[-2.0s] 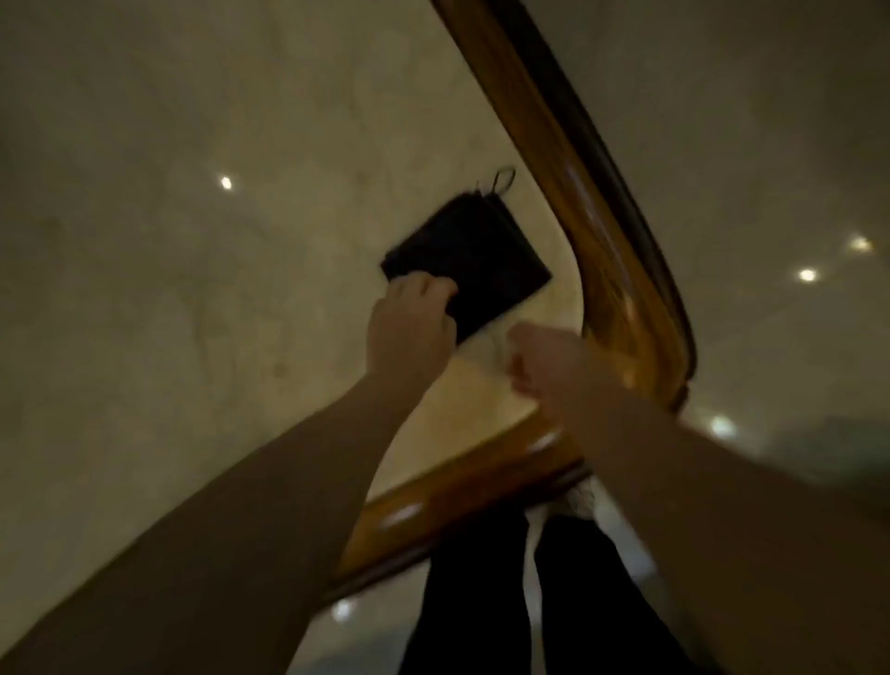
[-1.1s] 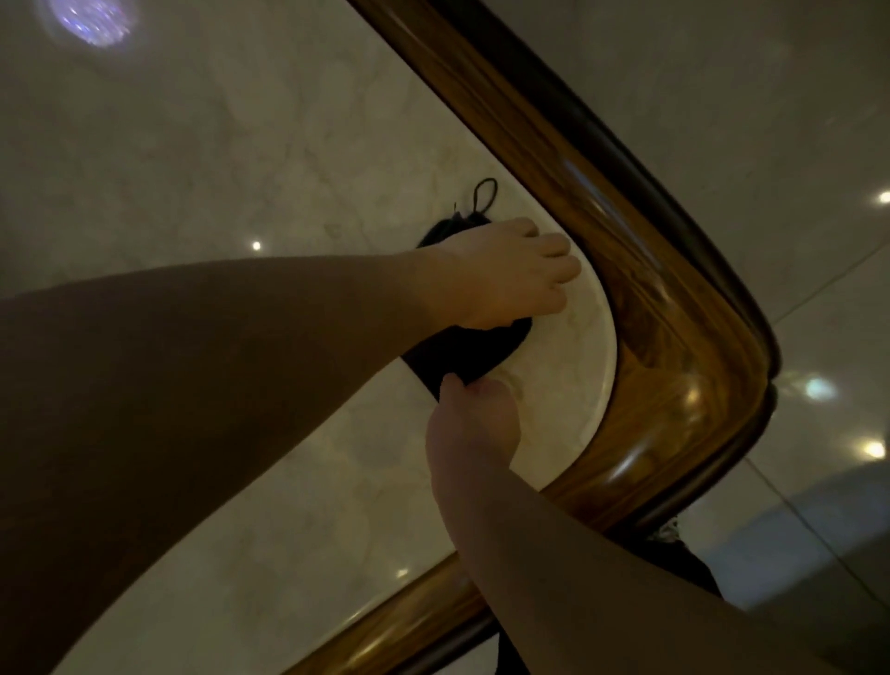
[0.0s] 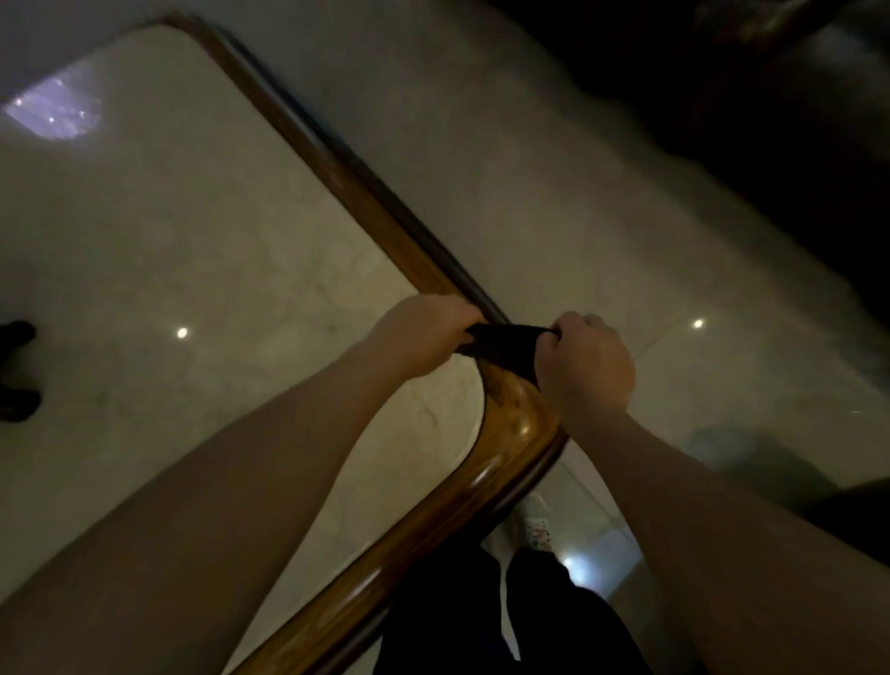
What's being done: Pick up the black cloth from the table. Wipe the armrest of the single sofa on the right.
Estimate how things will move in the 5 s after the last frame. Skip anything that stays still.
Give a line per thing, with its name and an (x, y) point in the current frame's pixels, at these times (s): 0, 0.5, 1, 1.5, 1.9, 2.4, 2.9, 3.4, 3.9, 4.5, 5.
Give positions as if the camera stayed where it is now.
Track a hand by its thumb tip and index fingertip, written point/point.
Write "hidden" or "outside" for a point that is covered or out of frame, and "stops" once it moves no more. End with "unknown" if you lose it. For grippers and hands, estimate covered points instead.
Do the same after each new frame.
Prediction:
black cloth: (506, 348) (869, 319) outside outside outside outside outside outside outside outside outside
left hand: (472, 331)/(482, 322) (850, 258)/(831, 251) outside outside outside outside outside outside outside outside outside
right hand: (553, 328)/(557, 338) outside outside unknown

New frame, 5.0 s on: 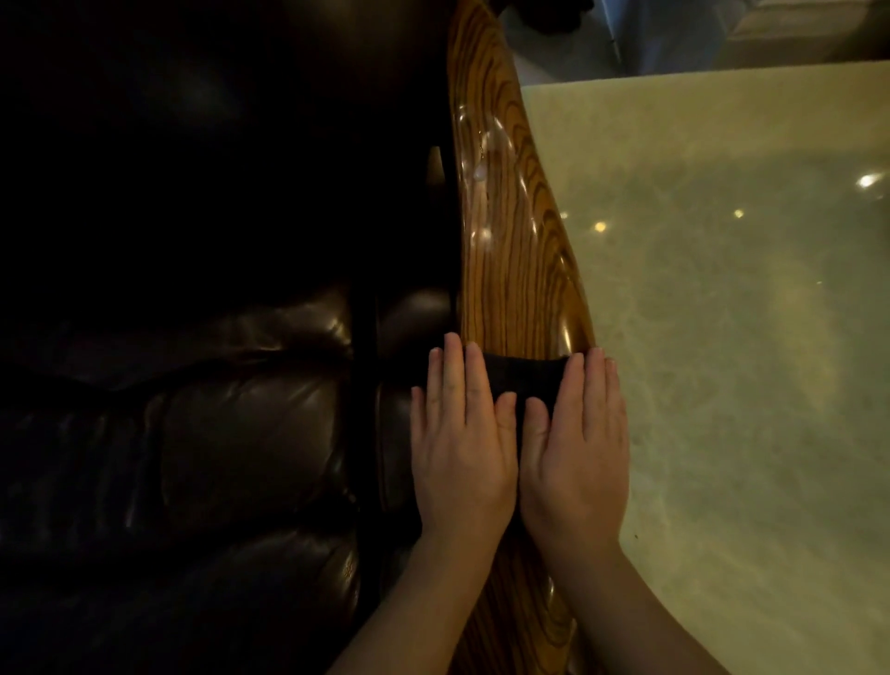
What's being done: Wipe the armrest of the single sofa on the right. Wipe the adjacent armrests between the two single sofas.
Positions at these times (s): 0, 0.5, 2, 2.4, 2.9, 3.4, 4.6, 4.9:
black cloth: (520, 395) (511, 323) (483, 153) (488, 235) (500, 361) (499, 461) outside hidden
left hand: (505, 396)/(465, 346) (509, 328)/(446, 281) (469, 98)/(441, 141) (481, 187)/(434, 194) (501, 354)/(422, 312) (499, 448)/(419, 393) outside/(389, 583) unknown
right hand: (542, 401)/(584, 357) (529, 334)/(578, 292) (488, 102)/(516, 76) (503, 190)/(530, 147) (520, 359)/(557, 315) (523, 459)/(554, 423) (662, 645)/(632, 600) unknown

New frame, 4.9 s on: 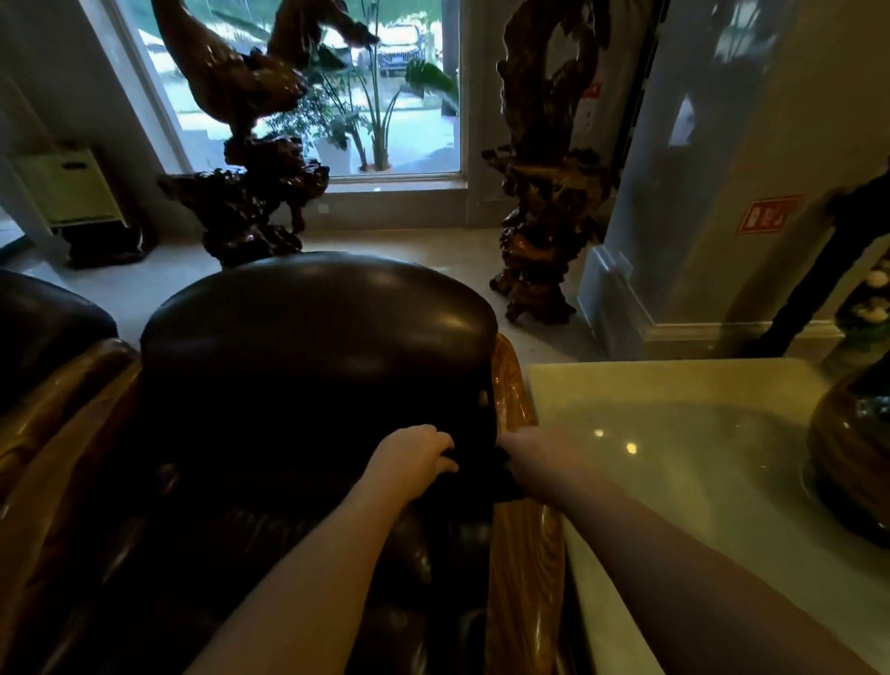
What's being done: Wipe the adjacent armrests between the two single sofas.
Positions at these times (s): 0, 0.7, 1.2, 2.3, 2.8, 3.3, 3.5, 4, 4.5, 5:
black cloth: (480, 470) (366, 509) (323, 524) outside outside outside outside outside outside outside
left hand: (460, 460)/(457, 447) (335, 483)/(341, 459) (288, 492)/(289, 479) outside outside outside outside outside outside outside
right hand: (505, 458)/(498, 453) (410, 485)/(403, 493) (357, 500)/(360, 495) outside outside outside outside outside outside outside

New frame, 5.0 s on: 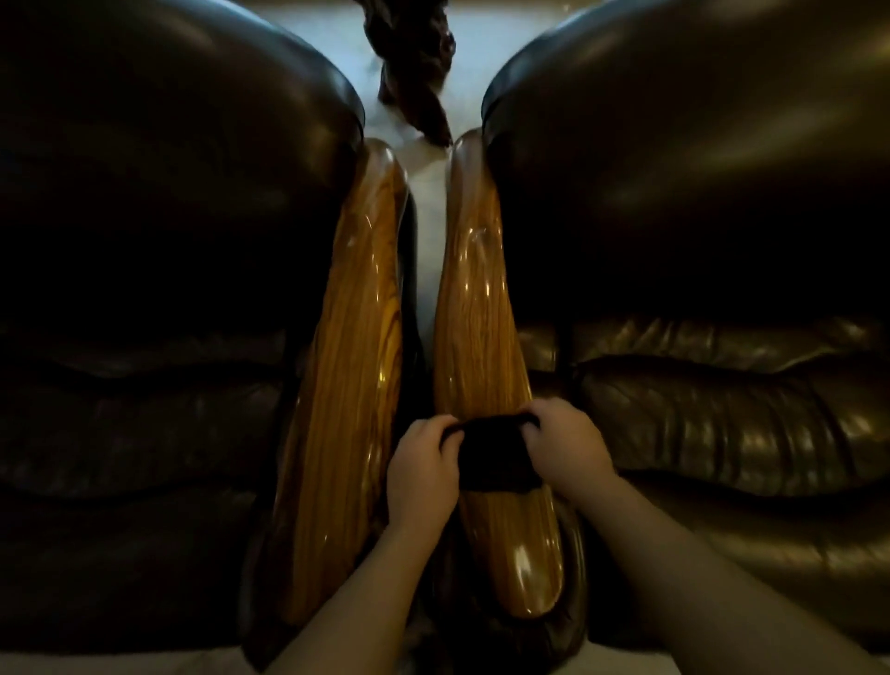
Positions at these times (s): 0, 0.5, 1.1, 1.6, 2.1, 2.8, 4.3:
black cloth: (495, 454) (485, 391) (482, 377) (481, 331) (477, 267) (477, 255) (500, 448)
left hand: (460, 431)/(462, 415) (458, 350)/(448, 341) (474, 344)/(442, 317) (478, 292)/(437, 268) (476, 218)/(438, 207) (474, 213)/(434, 204) (489, 426)/(481, 418)
right hand: (522, 419)/(512, 420) (508, 349)/(531, 335) (495, 351)/(532, 331) (489, 297)/(523, 278) (488, 224)/(513, 228) (486, 213)/(503, 230) (505, 408)/(512, 389)

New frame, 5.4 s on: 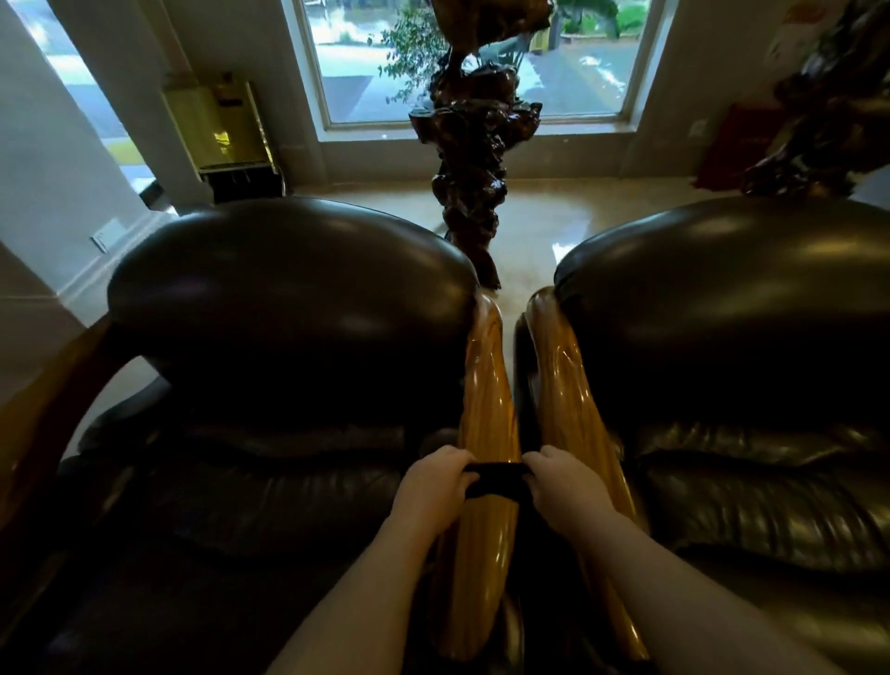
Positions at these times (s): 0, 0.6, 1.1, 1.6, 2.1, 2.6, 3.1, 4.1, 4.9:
black cloth: (498, 482) (463, 535) (479, 539) (480, 485) (480, 479) (481, 471) (482, 429) (480, 361) (481, 368)
left hand: (479, 469)/(483, 465) (441, 518)/(446, 511) (464, 515)/(468, 511) (467, 472)/(451, 452) (474, 467)/(456, 446) (475, 463)/(457, 439) (480, 417)/(461, 398) (475, 347)/(468, 356) (477, 355)/(470, 360)
right hand: (516, 473)/(514, 471) (482, 525)/(483, 521) (500, 526)/(499, 528) (492, 479)/(507, 460) (489, 473)/(508, 456) (488, 469)/(509, 455) (489, 425)/(507, 411) (482, 350)/(497, 336) (484, 358)/(497, 344)

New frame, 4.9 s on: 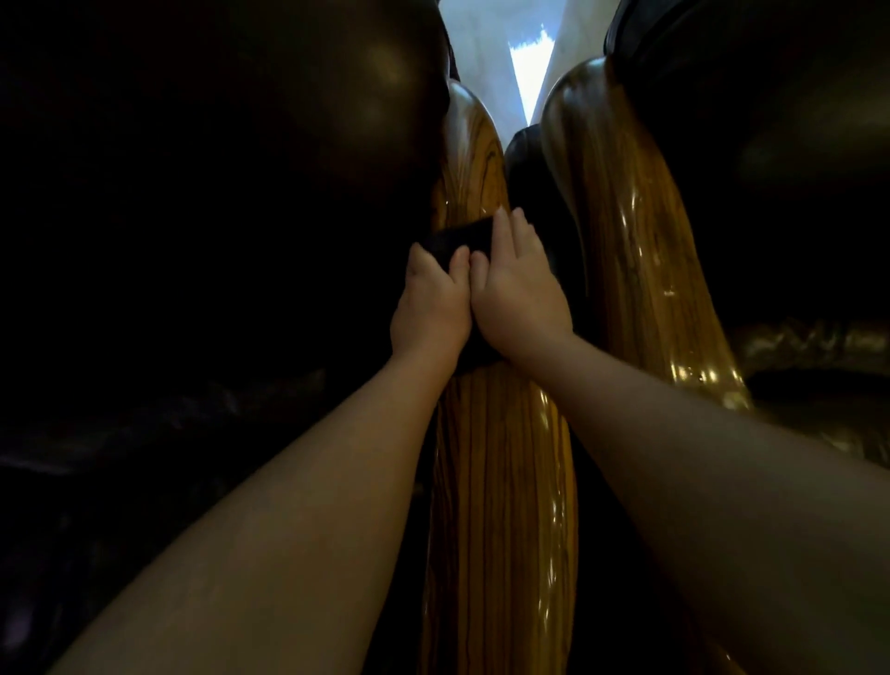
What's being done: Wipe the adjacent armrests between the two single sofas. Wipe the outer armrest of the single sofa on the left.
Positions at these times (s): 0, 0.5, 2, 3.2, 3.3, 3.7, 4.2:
black cloth: (469, 271) (481, 412) outside hidden hidden hidden hidden
left hand: (460, 244)/(440, 250) (477, 399)/(416, 350) outside unknown
right hand: (478, 250)/(503, 210) (496, 402)/(526, 351) outside unknown

